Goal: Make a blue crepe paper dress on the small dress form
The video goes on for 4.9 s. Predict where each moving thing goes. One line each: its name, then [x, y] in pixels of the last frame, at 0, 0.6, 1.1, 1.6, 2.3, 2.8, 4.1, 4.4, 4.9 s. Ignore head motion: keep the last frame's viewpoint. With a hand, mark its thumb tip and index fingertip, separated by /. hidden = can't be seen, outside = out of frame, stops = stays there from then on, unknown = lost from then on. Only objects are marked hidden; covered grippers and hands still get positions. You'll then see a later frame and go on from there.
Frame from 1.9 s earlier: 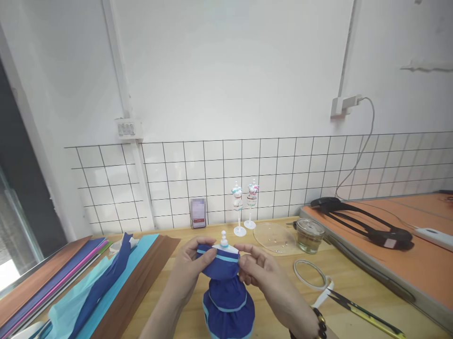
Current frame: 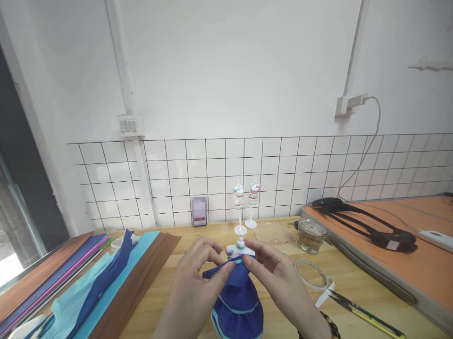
small dress form with blue paper skirt: [238, 299] [236, 302] [239, 302] [238, 301] [243, 308] [247, 304] [241, 307] [239, 305] [243, 305]
blue crepe paper bodice strip with turquoise trim: [228, 271] [227, 274] [233, 273] [233, 272] [246, 292] [251, 302] [240, 284] [235, 276] [241, 284]
left hand: [231, 261]/[225, 274] [227, 259]/[222, 271] [232, 261]/[224, 268] [232, 258]/[222, 267] [239, 280]/[232, 281] [262, 305]/[254, 303] [258, 291]/[253, 288] [255, 280]/[250, 276] [246, 280]/[252, 277]
right hand: [244, 255]/[239, 242] [241, 263]/[231, 245] [247, 256]/[236, 244] [248, 256]/[237, 245] [255, 267]/[240, 267] [256, 274]/[241, 254] [246, 261]/[243, 261] [248, 270]/[240, 268] [249, 268]/[248, 277]

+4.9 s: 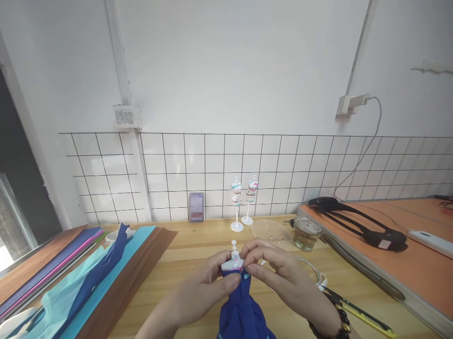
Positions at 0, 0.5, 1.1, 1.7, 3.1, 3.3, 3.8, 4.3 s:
small dress form with blue paper skirt: [239, 301] [233, 294] [225, 293] [225, 291] [224, 294] [223, 294] [223, 296] [220, 297]
blue crepe paper bodice strip with turquoise trim: [237, 281] [231, 270] [224, 265] [223, 263] [229, 263] [227, 264] [232, 265] [233, 266]
left hand: [242, 277]/[249, 274] [231, 256]/[240, 257] [228, 246]/[231, 254] [226, 247]/[231, 245] [224, 252]/[229, 243] [224, 253]/[229, 245] [224, 256]/[229, 248] [220, 260]/[226, 245]
right hand: [246, 264]/[244, 274] [249, 256]/[249, 262] [237, 271]/[234, 277] [240, 269]/[234, 273] [247, 262]/[236, 257] [246, 261]/[236, 258] [248, 257]/[239, 256] [249, 257]/[240, 254]

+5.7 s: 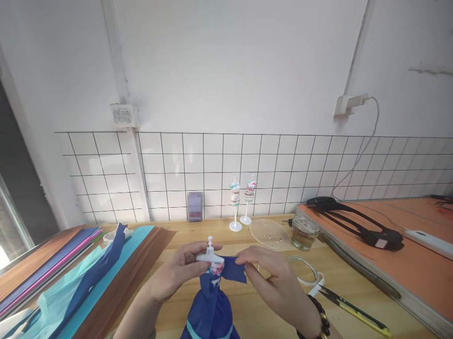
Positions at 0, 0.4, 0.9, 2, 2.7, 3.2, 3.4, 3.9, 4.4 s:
small dress form with blue paper skirt: [212, 299] [211, 300] [210, 301] [211, 299] [220, 301] [218, 299] [219, 299] [219, 302] [221, 305]
blue crepe paper bodice strip with turquoise trim: [226, 269] [226, 269] [225, 269] [217, 273] [221, 274] [219, 272] [217, 270] [219, 269] [221, 277]
left hand: [212, 263]/[221, 247] [213, 262]/[221, 247] [210, 265]/[222, 254] [215, 260]/[221, 252] [222, 262]/[230, 258] [221, 255]/[225, 265] [224, 256]/[225, 260] [226, 270]/[229, 264] [220, 284]/[236, 260]
right hand: [249, 262]/[236, 269] [242, 268]/[235, 269] [236, 257]/[231, 254] [228, 271]/[236, 282] [228, 263]/[229, 274] [230, 263]/[220, 268] [228, 264]/[216, 268] [234, 259]/[223, 259] [227, 265]/[226, 247]

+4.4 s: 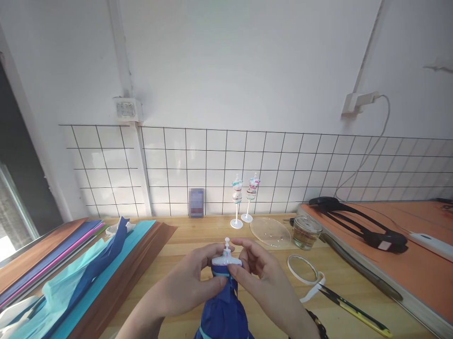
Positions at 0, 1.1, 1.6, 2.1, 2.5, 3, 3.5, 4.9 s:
small dress form with blue paper skirt: [224, 301] [225, 301] [226, 299] [219, 292] [225, 294] [214, 293] [208, 292] [225, 313]
blue crepe paper bodice strip with turquoise trim: [223, 273] [225, 272] [226, 271] [217, 265] [222, 267] [210, 268] [209, 269] [232, 313]
left hand: [223, 280]/[239, 257] [225, 278]/[238, 249] [226, 276]/[229, 238] [215, 267]/[220, 226] [222, 266]/[224, 224] [216, 259]/[217, 245] [201, 260]/[209, 234] [223, 285]/[234, 232]
right hand: [230, 262]/[229, 244] [240, 250]/[231, 241] [229, 266]/[230, 241] [238, 255]/[231, 243] [228, 268]/[222, 247] [229, 269]/[225, 268] [228, 269]/[224, 274] [232, 265]/[225, 283]

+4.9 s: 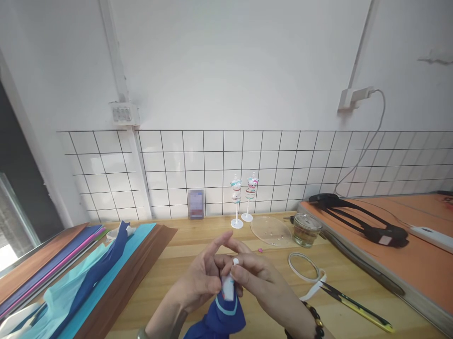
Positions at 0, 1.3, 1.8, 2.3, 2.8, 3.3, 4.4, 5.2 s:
small dress form with blue paper skirt: [222, 313] [250, 296] [250, 296] [246, 297] hidden hidden [234, 292] [227, 284]
blue crepe paper bodice strip with turquoise trim: [229, 313] [256, 264] [257, 263] [253, 271] [253, 273] [257, 273] [238, 270] [228, 262]
left hand: [220, 286]/[232, 232] [241, 269]/[255, 278] [238, 268]/[249, 257] [241, 261]/[243, 247] [240, 282]/[246, 254] [242, 285]/[247, 255] [239, 256]/[242, 242] [223, 238]/[232, 243]
right hand: [229, 265]/[222, 283] [260, 230]/[252, 234] [260, 229]/[252, 235] [257, 233]/[250, 243] unknown

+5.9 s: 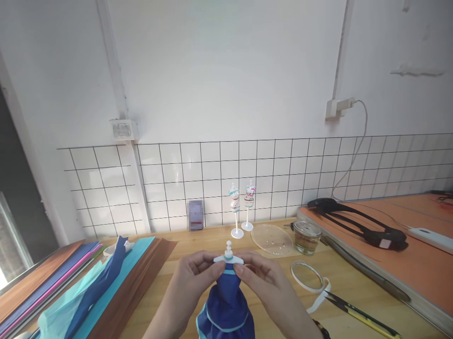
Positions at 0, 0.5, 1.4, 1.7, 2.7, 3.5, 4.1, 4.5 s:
small dress form with blue paper skirt: [227, 300] [229, 296] [237, 289] [236, 289] [228, 287] [228, 283] [228, 281] [233, 289]
blue crepe paper bodice strip with turquoise trim: [228, 280] [230, 271] [236, 262] [235, 261] [226, 252] [225, 248] [224, 244] [233, 253]
left hand: [228, 259]/[234, 258] [228, 256]/[238, 251] [239, 279]/[240, 248] [239, 275]/[243, 251] [231, 262]/[236, 249] [229, 258]/[234, 251] [228, 257]/[236, 251] [234, 269]/[242, 260]
right hand: [236, 262]/[224, 256] [239, 251]/[225, 247] [246, 245]/[233, 248] [245, 245]/[231, 251] [241, 264]/[235, 268] [240, 248]/[231, 251] [233, 259]/[226, 252] [244, 245]/[234, 240]

